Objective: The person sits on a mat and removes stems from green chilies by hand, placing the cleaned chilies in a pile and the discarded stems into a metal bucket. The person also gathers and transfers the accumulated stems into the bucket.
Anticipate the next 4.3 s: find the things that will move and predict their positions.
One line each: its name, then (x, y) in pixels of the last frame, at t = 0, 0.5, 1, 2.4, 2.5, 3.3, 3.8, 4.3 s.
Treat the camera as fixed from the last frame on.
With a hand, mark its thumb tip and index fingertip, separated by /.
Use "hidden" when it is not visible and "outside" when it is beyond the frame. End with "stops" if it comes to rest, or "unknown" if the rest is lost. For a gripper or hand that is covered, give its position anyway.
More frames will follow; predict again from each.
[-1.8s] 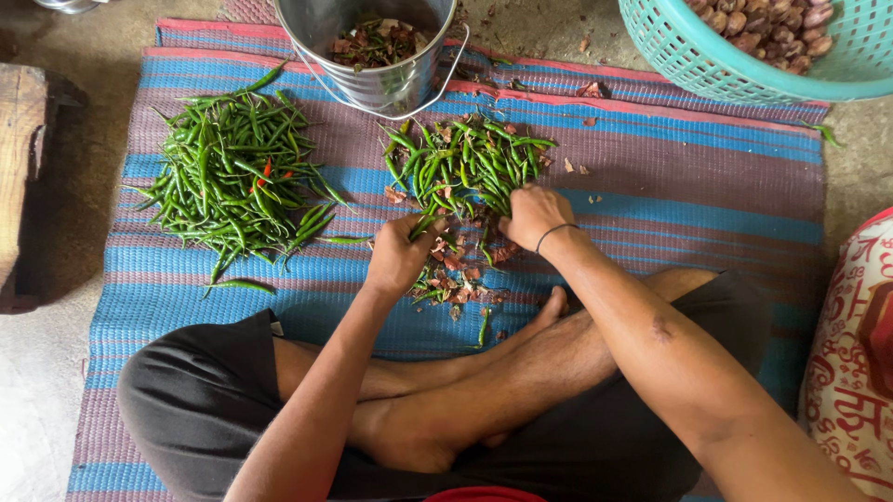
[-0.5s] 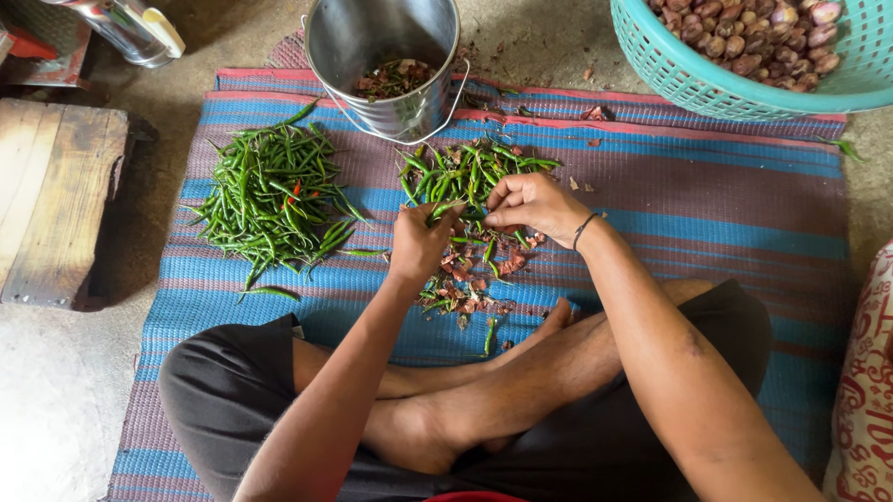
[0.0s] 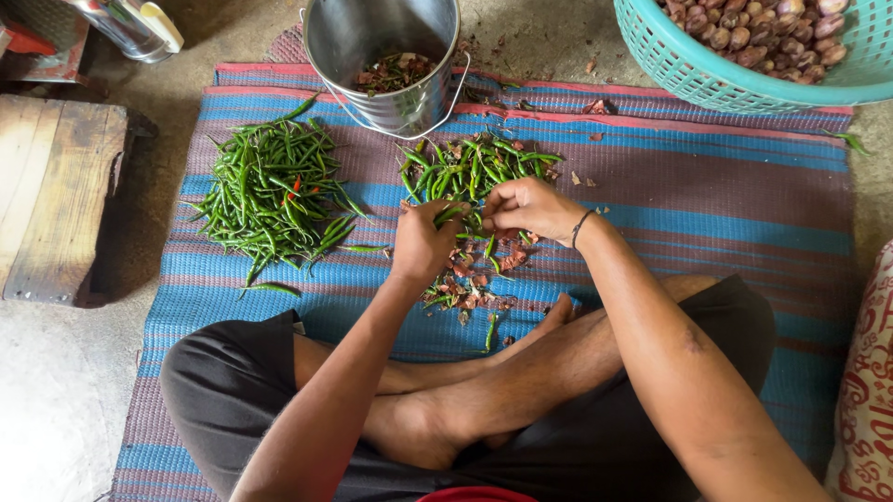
small bunch of green chilies: (451, 213) (320, 225) hidden hidden hidden hidden hidden hidden
handful of green chilies: hidden hidden hidden hidden (467, 217) (471, 223) (497, 234) hidden
left hand: (460, 216)/(463, 208) (331, 224)/(331, 214) (264, 172)/(243, 141) (416, 247)/(414, 238) (413, 245)/(412, 238) (454, 219)/(451, 209) (452, 269)/(467, 262) (453, 247)/(443, 241)
right hand: (490, 224)/(486, 221) (514, 238)/(519, 236) (507, 242)/(507, 237) (476, 237)/(476, 234) (473, 225)/(476, 216) (467, 236)/(456, 227) (489, 246)/(483, 238) (488, 254)/(488, 244)

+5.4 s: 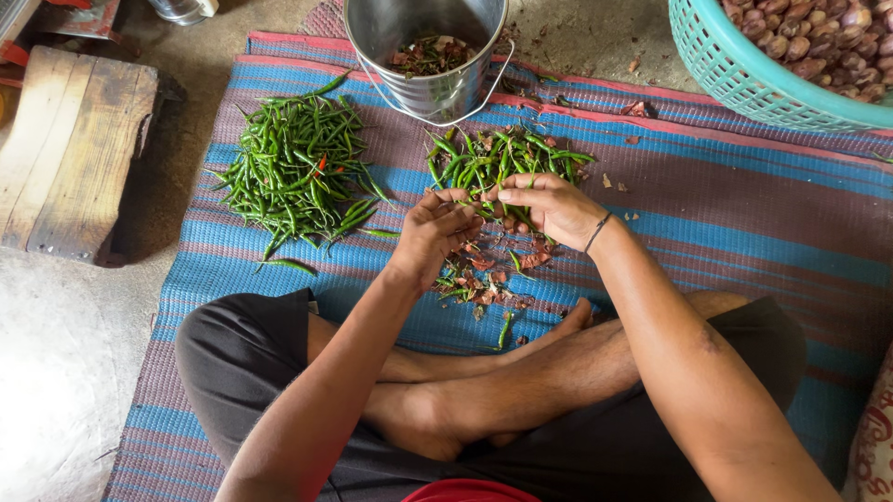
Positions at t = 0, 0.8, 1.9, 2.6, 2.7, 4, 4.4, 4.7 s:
handful of green chilies: (513, 198) (565, 165) (575, 145) (547, 163) (542, 166) (560, 141) (559, 150) (559, 151)
left hand: (467, 209)/(465, 195) (503, 244)/(499, 240) (539, 217)/(541, 200) (471, 206)/(475, 194) (472, 206)/(477, 194) (455, 164)/(452, 152) (450, 191)/(429, 167) (443, 195)/(428, 181)
right hand: (503, 195)/(491, 198) (568, 148)/(558, 150) (558, 153)/(563, 143) (528, 178)/(546, 163) (526, 180)/(543, 167) (550, 120)/(537, 126) (545, 126)/(534, 131) (552, 124)/(537, 120)

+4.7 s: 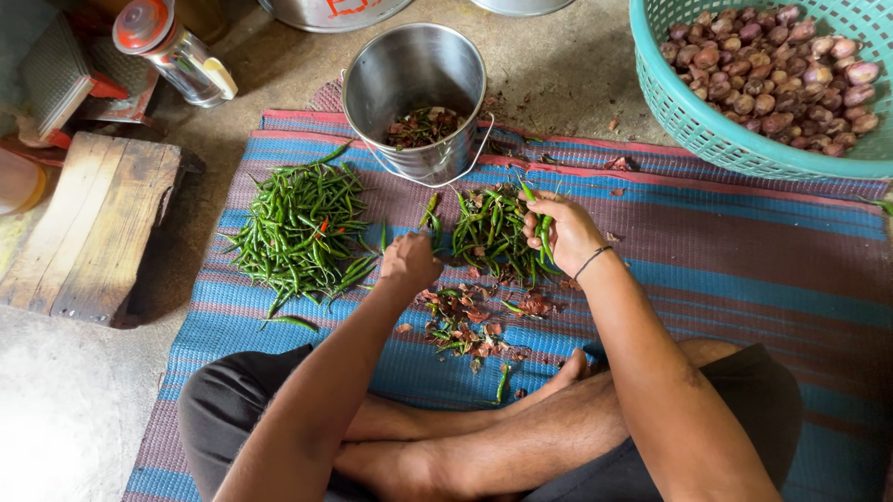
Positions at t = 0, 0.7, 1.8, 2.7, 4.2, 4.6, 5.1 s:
handful of green chilies: (541, 227) (520, 245) (440, 236) (432, 250) (487, 269) (486, 267) (494, 269)
left hand: (438, 266)/(423, 253) (482, 261)/(484, 256) (459, 231)/(457, 240) (438, 230)/(441, 242) (467, 240)/(492, 238) (468, 240)/(495, 242) (479, 240)/(498, 240)
right hand: (532, 203)/(519, 199) (505, 216)/(493, 219) (508, 242)/(508, 238) (512, 236)/(515, 229) (497, 254)/(493, 248) (491, 254)/(486, 248) (495, 236)/(493, 225)

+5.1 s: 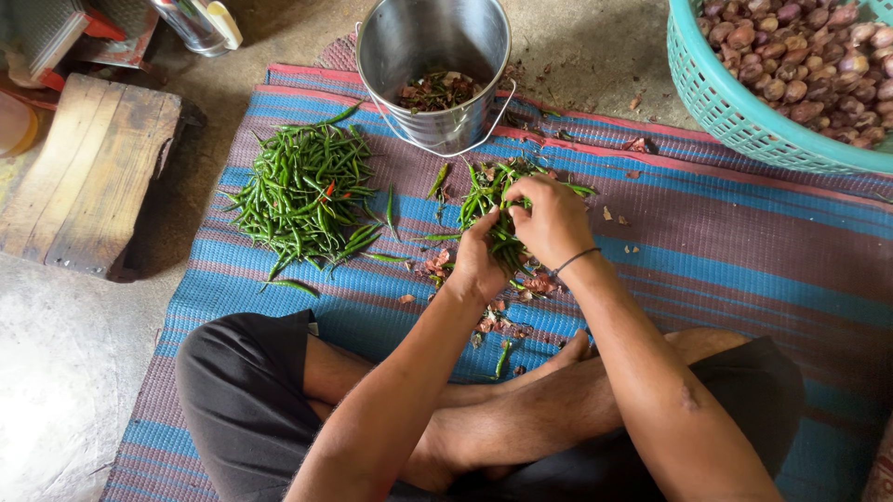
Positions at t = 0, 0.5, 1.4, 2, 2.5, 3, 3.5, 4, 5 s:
handful of green chilies: (507, 241) (511, 240) (440, 239) (276, 172) hidden hidden hidden hidden hidden
left hand: (492, 211)/(513, 212) (504, 213)/(527, 217) (434, 208)/(444, 210) (285, 184)/(267, 172) (453, 241)/(438, 214) (601, 255)/(604, 202) (648, 244)/(657, 192) (553, 179)/(564, 168) (553, 133)/(550, 121)
right hand: (512, 206)/(511, 195) (493, 190)/(492, 192) (494, 193)/(500, 172) (505, 188)/(508, 185) (504, 191)/(505, 190) (581, 172)/(577, 175) (623, 159)/(617, 163) (603, 192)/(600, 185) (601, 183)/(595, 172)

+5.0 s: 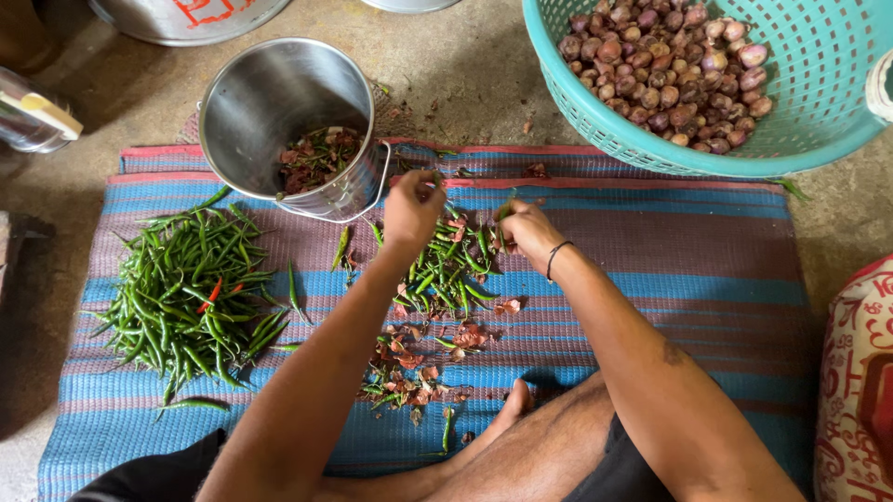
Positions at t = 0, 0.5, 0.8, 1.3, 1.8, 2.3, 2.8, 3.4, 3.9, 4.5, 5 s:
bunch of green chilies: (504, 213) (492, 230) (487, 233) (505, 214) (497, 249) (475, 257) (488, 253) (479, 226) (499, 214) stops
left hand: (441, 193)/(437, 180) (450, 260)/(445, 247) (447, 257)/(441, 253) (408, 288)/(421, 275) (404, 332)/(414, 342) (397, 317)/(406, 325) (403, 265)/(404, 251) (411, 237)/(410, 244) (416, 226)/(416, 225) (433, 220)/(434, 215) (432, 220)/(431, 215)
right hand: (500, 233)/(493, 223) (481, 241)/(490, 234) (490, 246)/(493, 237) (503, 208)/(486, 195) (489, 257)/(492, 255) (469, 268)/(476, 266) (471, 235)/(461, 235) (463, 241)/(460, 227) (472, 223)/(486, 226) (479, 223)/(482, 226) (482, 228)/(482, 230)

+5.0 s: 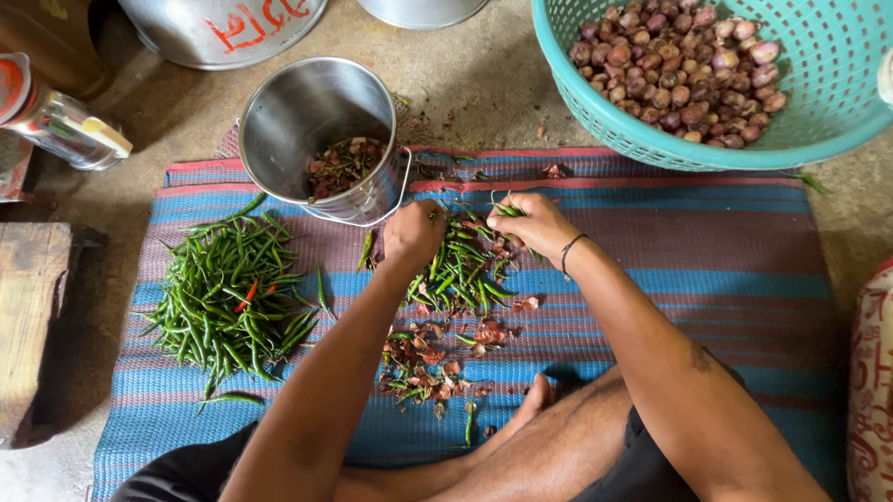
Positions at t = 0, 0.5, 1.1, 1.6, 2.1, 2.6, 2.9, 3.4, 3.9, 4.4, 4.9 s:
bunch of green chilies: (508, 211) (499, 241) (505, 275) (456, 311) (199, 268) hidden hidden hidden hidden hidden hidden
few green chilies: hidden hidden hidden hidden hidden hidden hidden (359, 317) (424, 276) (427, 310) (375, 362)
left hand: (443, 214)/(442, 210) (445, 229)/(450, 230) (397, 271)/(451, 265) (421, 281)/(459, 281) (224, 277)/(203, 252) (262, 289)/(217, 266) (365, 321)/(365, 306) (371, 314)/(364, 294) (442, 284)/(436, 277) (440, 311)/(437, 307) (380, 346)/(380, 339)
right hand: (491, 220)/(492, 222) (472, 217)/(467, 231) (477, 248)/(475, 255) (479, 256)/(471, 253) (474, 267)/(470, 260) (470, 268)/(468, 260) (470, 274)/(468, 262) (470, 283)/(468, 268) (485, 277)/(488, 265) (490, 301)/(498, 288) (484, 297)/(494, 291)

